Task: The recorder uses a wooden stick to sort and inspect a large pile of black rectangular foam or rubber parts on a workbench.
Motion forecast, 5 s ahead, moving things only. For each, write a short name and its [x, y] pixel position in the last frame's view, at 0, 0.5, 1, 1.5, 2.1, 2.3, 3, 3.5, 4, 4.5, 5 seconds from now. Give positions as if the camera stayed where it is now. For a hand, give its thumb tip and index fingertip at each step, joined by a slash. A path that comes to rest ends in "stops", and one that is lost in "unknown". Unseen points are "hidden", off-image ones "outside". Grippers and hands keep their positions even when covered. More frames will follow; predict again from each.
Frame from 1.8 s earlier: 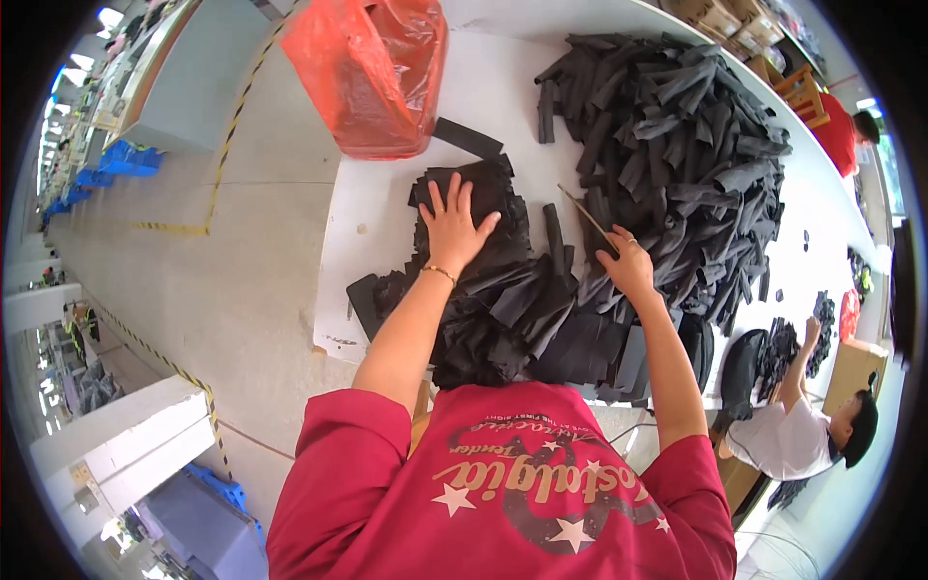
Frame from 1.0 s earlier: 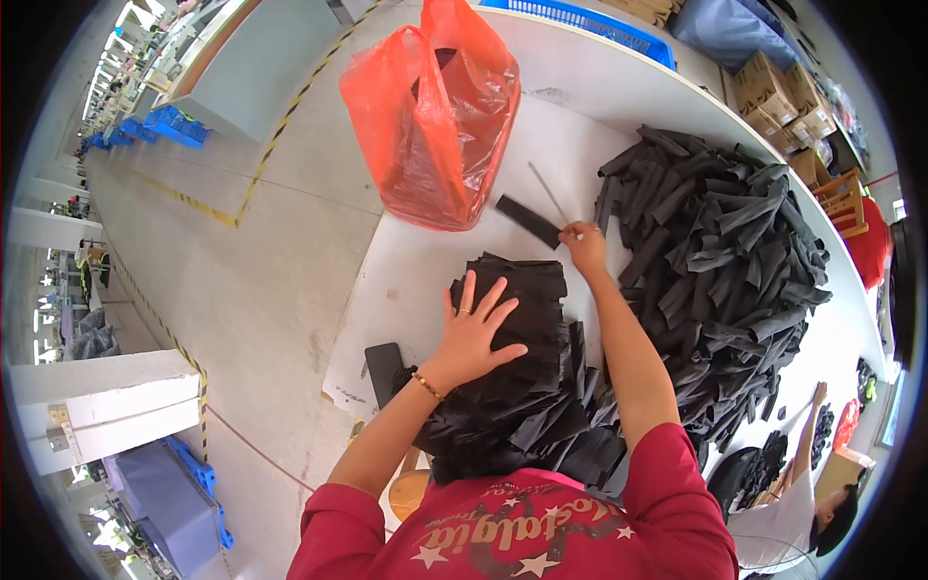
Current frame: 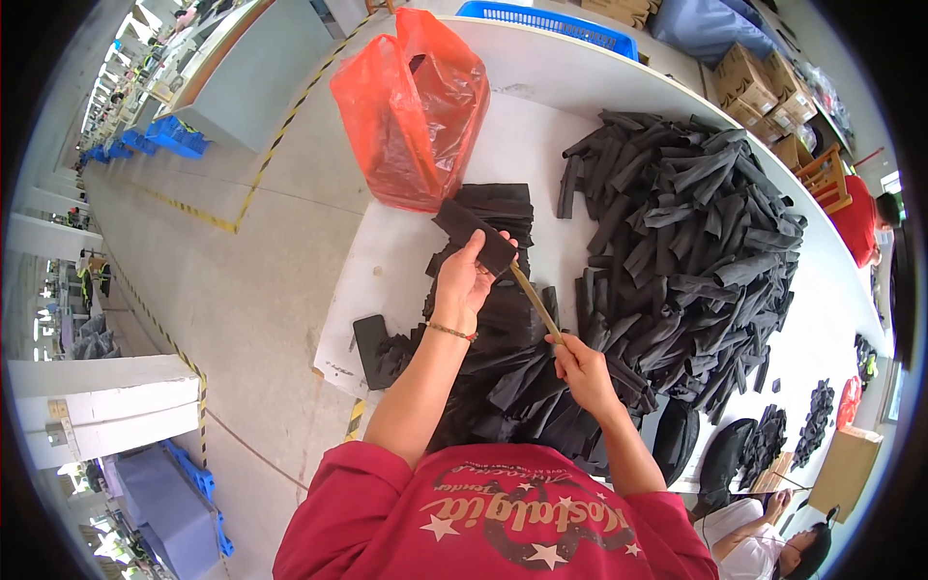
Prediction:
wooden stick: [536, 302] [543, 307] [520, 291] [508, 362] [593, 300] [568, 288] [598, 170] [565, 287] [514, 301] [511, 357] [573, 337]
black fabric sleeve: [474, 236] [473, 244] [509, 287] [483, 301] [539, 336] [556, 336] [559, 109] [539, 118] stops
black fabric sleeve: hidden hidden hidden hidden hidden hidden hidden [499, 259] [497, 286] [492, 316] [532, 339]
left hand: [477, 229]/[493, 232] [475, 237]/[492, 241] [521, 286]/[534, 287] [465, 247]/[479, 253] [504, 277]/[522, 283] [564, 349]/[562, 356] [497, 272]/[496, 261] [491, 266]/[491, 260] [496, 267]/[489, 237] [478, 266]/[491, 273] [474, 265]/[496, 276]
right hand: [560, 348]/[550, 340] [567, 358]/[557, 350] [541, 332]/[546, 324] [523, 407]/[525, 414] [556, 342]/[561, 338] [569, 329]/[575, 331] [629, 214]/[618, 217] [608, 310]/[604, 296] [543, 333]/[537, 318] [525, 387]/[528, 392] [552, 366]/[558, 359]

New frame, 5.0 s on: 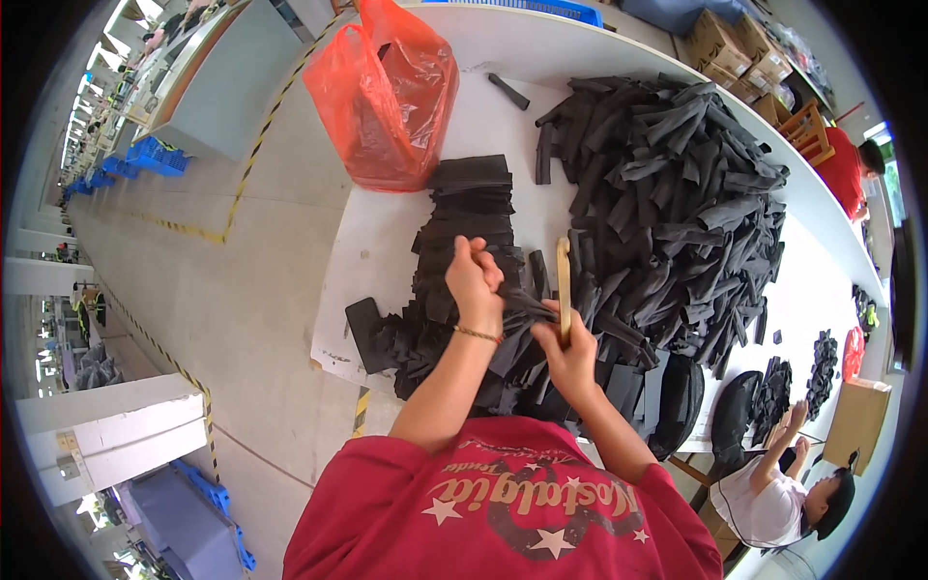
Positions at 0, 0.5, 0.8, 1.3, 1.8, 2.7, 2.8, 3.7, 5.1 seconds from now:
wooden stick: [564, 293] [605, 144] [634, 52] [556, 245] [544, 278] [483, 268] [488, 270] [547, 347] [664, 50]
black fabric sleeve: [525, 303] [559, 245] [534, 189] [496, 117] stops
black fabric sleeve: hidden hidden hidden [485, 231] [486, 250] [485, 270] [488, 271] [524, 288] hidden
left hand: [459, 233]/[483, 242] [543, 270]/[543, 297] [506, 239]/[501, 243] [474, 234]/[472, 229] [488, 247]/[486, 242] [482, 258]/[493, 254] [482, 256]/[493, 253] [519, 263]/[536, 281] [517, 267]/[516, 278]
right hand: [546, 324]/[552, 317] [570, 202]/[574, 217] [625, 84]/[627, 90] [603, 265]/[597, 251] [599, 297]/[594, 283] [517, 316]/[509, 306] [517, 317]/[512, 310] [560, 382]/[557, 389] [638, 81]/[634, 89]

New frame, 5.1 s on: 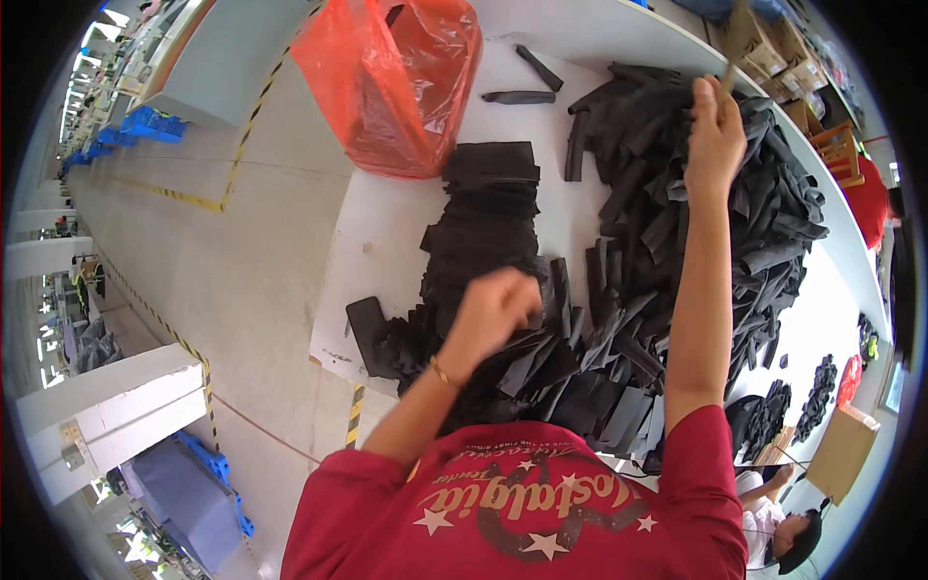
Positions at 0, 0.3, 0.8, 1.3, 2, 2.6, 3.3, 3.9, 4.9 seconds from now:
wooden stick: [732, 61] [586, 161] [576, 266] [573, 288] [500, 287] [576, 364] [707, 469] [657, 482] [699, 283]
black fabric sleeve: hidden hidden [505, 229] [531, 277] [501, 289] [453, 259] hidden hidden [617, 362]
left hand: [533, 289]/[532, 301] [510, 245]/[508, 230] [497, 232]/[499, 228] [541, 275]/[540, 267] [490, 253]/[503, 249] [427, 221]/[452, 223] [508, 264]/[516, 262] [568, 296]/[573, 299] [594, 377]/[586, 396]
right hand: [698, 90]/[689, 96] [615, 219]/[613, 213] [624, 299]/[624, 287] [591, 305]/[588, 288] [522, 337]/[521, 337] [577, 405]/[585, 413] [684, 474]/[678, 478] [638, 467]/[630, 472] [641, 330]/[636, 327]

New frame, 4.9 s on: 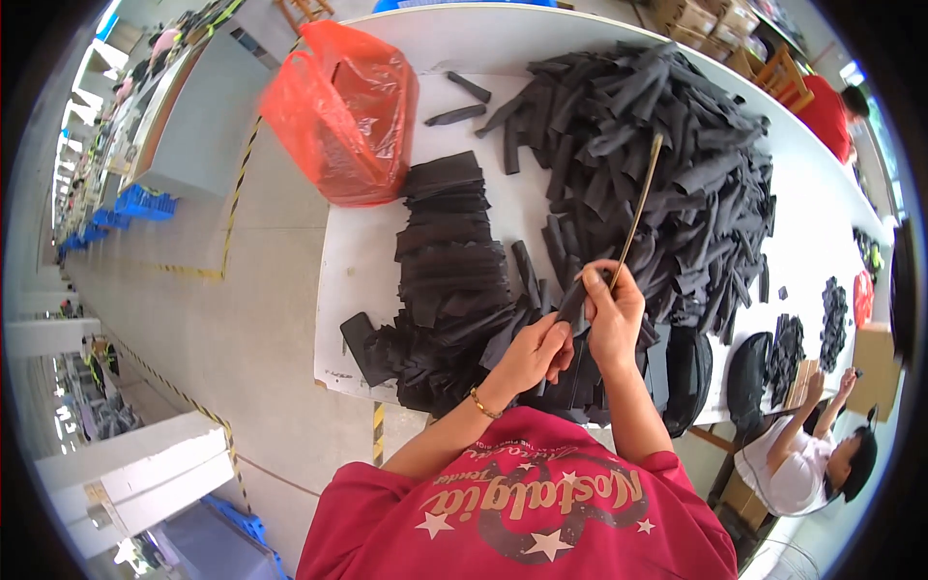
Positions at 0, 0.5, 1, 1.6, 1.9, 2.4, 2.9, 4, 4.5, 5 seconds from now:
wooden stick: [638, 210] [540, 87] [537, 182] [531, 181] [521, 187] [456, 203] [491, 302] [556, 64] [522, 152] [526, 204]
black fabric sleeve: [576, 297] [488, 71] stops
black fabric sleeve: hidden hidden [466, 169] [466, 164] [478, 193] [454, 208] [448, 240] [511, 155] [511, 83] [511, 83]
black fabric sleeve: hidden hidden hidden hidden hidden hidden hidden hidden [464, 179] [482, 196]
left hand: [567, 327]/[566, 349] [462, 170]/[462, 169] [476, 175]/[475, 166] [474, 164]/[475, 163] [491, 178]/[491, 174] [458, 192]/[468, 190] [415, 180]/[432, 188] [503, 216]/[510, 244] [467, 186]/[464, 181] [481, 198]/[480, 190]
right hand: [595, 267]/[591, 268] [573, 124]/[567, 132] [573, 201]/[572, 197] [573, 197]/[572, 191] [548, 199]/[544, 191] [494, 241]/[491, 227] [522, 344]/[525, 349] [529, 89]/[528, 98] [564, 175]/[562, 174] [552, 212]/[542, 194]

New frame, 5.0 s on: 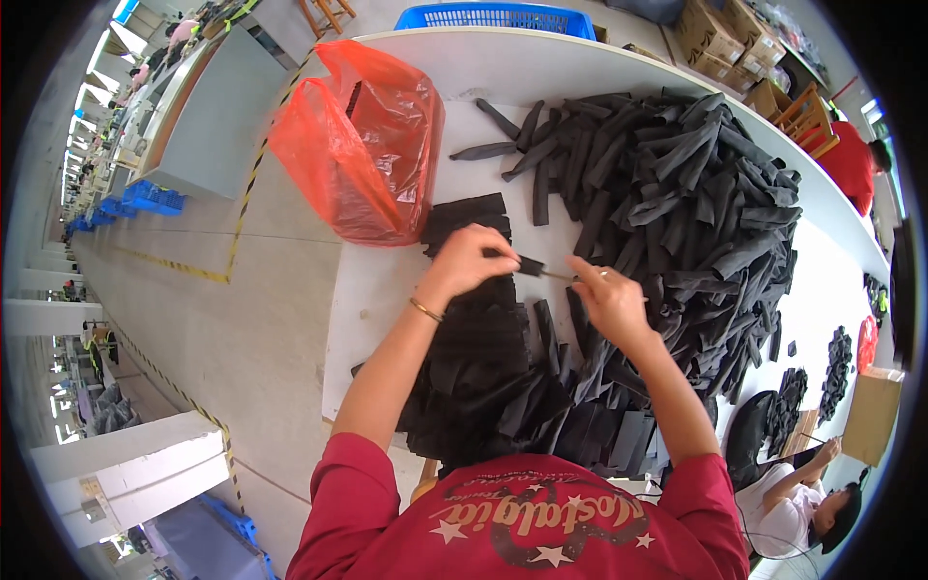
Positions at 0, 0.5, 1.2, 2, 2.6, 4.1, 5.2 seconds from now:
wooden stick: [555, 275] [473, 287] [553, 348] [578, 120] [565, 238] [532, 387] [598, 307]
black fabric sleeve: [510, 262] [475, 287] [486, 307] [540, 257] [557, 107] stops
black fabric sleeve: hidden hidden hidden hidden [482, 232] [504, 331] [536, 336]
left hand: [510, 267]/[509, 256] [477, 286]/[492, 284] [420, 262]/[438, 274] [526, 309]/[533, 335] [482, 235]/[480, 231] [480, 290]/[494, 296] [483, 299]/[495, 302]
right hand: [581, 286]/[574, 267] [514, 329]/[510, 320] [542, 387]/[560, 366] [565, 176]/[564, 186] [603, 267]/[599, 257] [548, 420]/[552, 422] [559, 355]/[561, 355]

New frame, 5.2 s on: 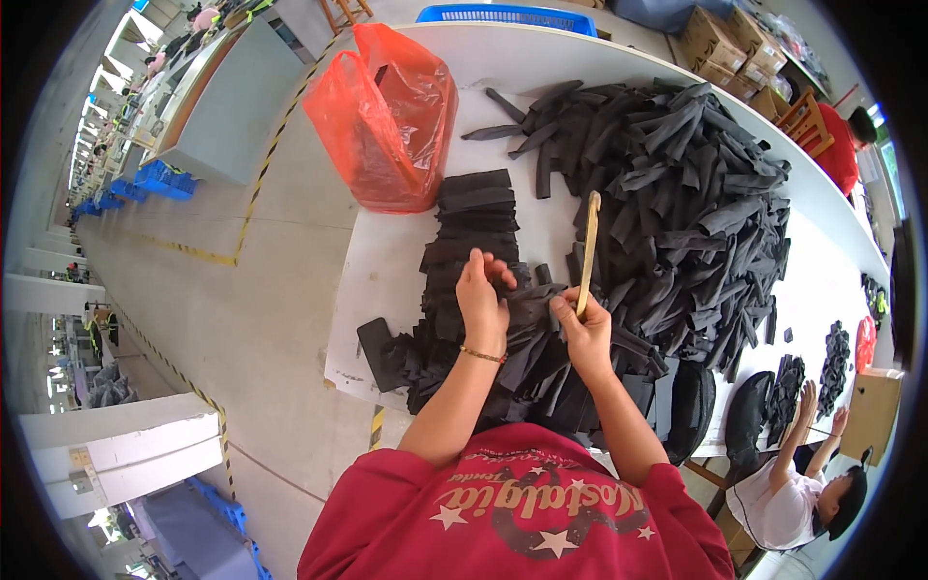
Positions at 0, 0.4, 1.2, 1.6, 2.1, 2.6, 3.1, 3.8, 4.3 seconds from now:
wooden stick: [589, 254] [583, 189] [549, 204] [544, 233] [485, 280] [474, 252] [512, 382] [567, 193] [577, 86]
black fabric sleeve: [532, 294] [542, 261] [518, 112] stops
black fabric sleeve: hidden hidden [488, 197] [490, 216] [473, 269] [476, 261] [452, 305] [543, 256] [530, 97]
left hand: [482, 250]/[493, 255] [540, 286]/[540, 310] [486, 201]/[483, 198] [493, 216]/[490, 212] [471, 256]/[488, 254] [482, 263]/[495, 265] [408, 225]/[422, 234] [540, 278]/[536, 296] [494, 207]/[491, 198]
right hand: [554, 299]/[556, 301] [559, 229]/[559, 233] [589, 230]/[589, 222] [584, 251]/[580, 239] [508, 310]/[509, 302] [507, 310]/[511, 310] [538, 409]/[543, 412] [555, 245]/[557, 262] [580, 122]/[582, 128]

